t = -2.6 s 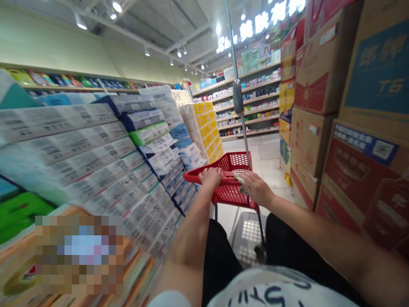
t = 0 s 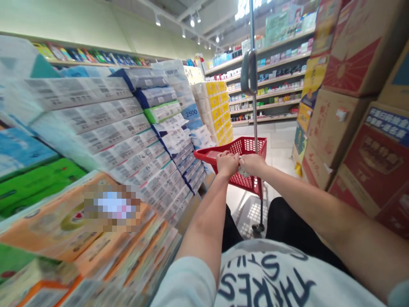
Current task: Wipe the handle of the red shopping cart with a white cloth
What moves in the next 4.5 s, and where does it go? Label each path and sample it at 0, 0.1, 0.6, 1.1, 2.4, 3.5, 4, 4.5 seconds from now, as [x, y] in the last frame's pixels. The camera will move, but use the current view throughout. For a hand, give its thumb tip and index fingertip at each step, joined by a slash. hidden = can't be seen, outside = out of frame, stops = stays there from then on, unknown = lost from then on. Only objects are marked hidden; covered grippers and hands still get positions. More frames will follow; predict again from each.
white cloth: [243, 169] [244, 166] [244, 166] [241, 166] hidden [238, 156] stops
left hand: [237, 156]/[238, 159] [238, 155]/[238, 160] [237, 155]/[236, 160] [233, 154]/[234, 153] [221, 150]/[223, 154] [226, 151]/[228, 155] stops
right hand: [240, 161]/[241, 164] [245, 164]/[241, 159] [243, 162]/[240, 159] [246, 171]/[240, 163] unknown

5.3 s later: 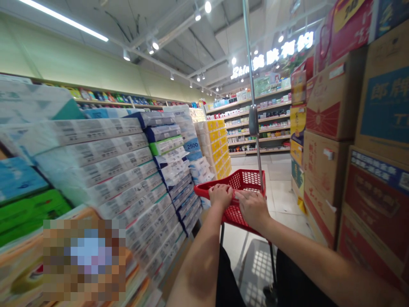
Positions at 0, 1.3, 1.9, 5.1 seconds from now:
white cloth: [240, 194] [239, 198] [234, 201] [240, 207]
left hand: [230, 187]/[231, 189] [233, 192]/[236, 193] [224, 194]/[228, 198] unknown
right hand: [241, 202]/[235, 195] [244, 203]/[237, 197] [236, 203]/[231, 200] [248, 215]/[239, 204]

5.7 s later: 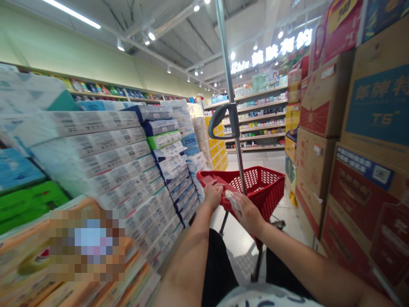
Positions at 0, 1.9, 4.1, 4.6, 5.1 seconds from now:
right hand: [232, 205]/[228, 195] [227, 201]/[225, 197] [233, 213]/[224, 207] [240, 208]/[231, 197] [240, 210]/[232, 199]

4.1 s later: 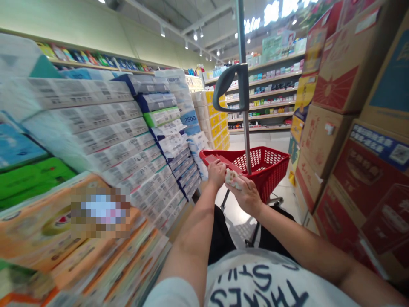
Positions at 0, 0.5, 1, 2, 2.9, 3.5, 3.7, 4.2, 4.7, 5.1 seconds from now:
white cloth: [233, 181] [233, 174] [234, 173] [235, 174] [231, 175] [235, 174] [233, 175] [237, 174] [237, 174] [240, 177]
left hand: [223, 165]/[229, 168] [223, 165]/[229, 169] [222, 165]/[229, 169] [228, 175]/[227, 163] [226, 175]/[226, 164] [228, 175]/[229, 167] [227, 175]/[228, 167] [227, 175]/[229, 166] [227, 175]/[229, 166] [238, 180]/[239, 168]
right hand: [233, 190]/[224, 184] [240, 185]/[231, 176] [239, 187]/[232, 177] [238, 186]/[233, 174] [237, 186]/[232, 174] [240, 189]/[237, 177] [241, 188]/[237, 176] [242, 188]/[238, 177] [245, 188]/[242, 177] [244, 182]/[240, 171]

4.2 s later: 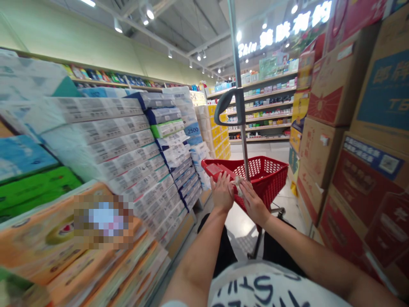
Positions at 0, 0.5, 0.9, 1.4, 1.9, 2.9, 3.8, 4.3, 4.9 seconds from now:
white cloth: [238, 182] [239, 182] [241, 186] [241, 183] [247, 188] [241, 185] [235, 184] [235, 186] [255, 176]
left hand: [229, 184]/[230, 176] [229, 184]/[230, 176] [239, 189]/[240, 177] [243, 189]/[243, 181] [242, 190]/[241, 182] [237, 191]/[238, 185] [236, 191]/[236, 184] [234, 191]/[232, 183] [232, 192]/[234, 187]
right hand: [244, 197]/[240, 185] [246, 197]/[243, 185] [245, 191]/[241, 180] [248, 198]/[246, 185] [252, 183]/[250, 177] [240, 185]/[238, 186] [240, 196]/[233, 189] [235, 193]/[233, 182] [259, 183]/[255, 174]

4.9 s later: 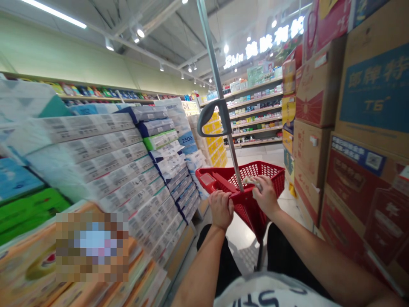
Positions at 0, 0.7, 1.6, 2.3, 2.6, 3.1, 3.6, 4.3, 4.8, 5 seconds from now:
red shopping cart: [248, 188] [252, 187] [256, 189] stops
white cloth: [252, 182] [241, 187] [235, 188] [228, 193] [225, 193] [231, 194] [233, 196] [235, 198] [237, 197] [230, 195]
left hand: [230, 200]/[231, 195] [220, 192]/[223, 193] [223, 184]/[219, 190] [220, 186]/[216, 190] [220, 187]/[216, 190] [221, 188]/[211, 181] [221, 189]/[217, 189] stops
right hand: [256, 188]/[251, 180] [240, 192]/[236, 189] [236, 189]/[231, 187] [230, 198]/[224, 189] [229, 199]/[223, 189] [230, 195]/[228, 189] [234, 197]/[231, 189] [235, 193]/[234, 191] [237, 191]/[237, 192] [231, 192]/[231, 192]

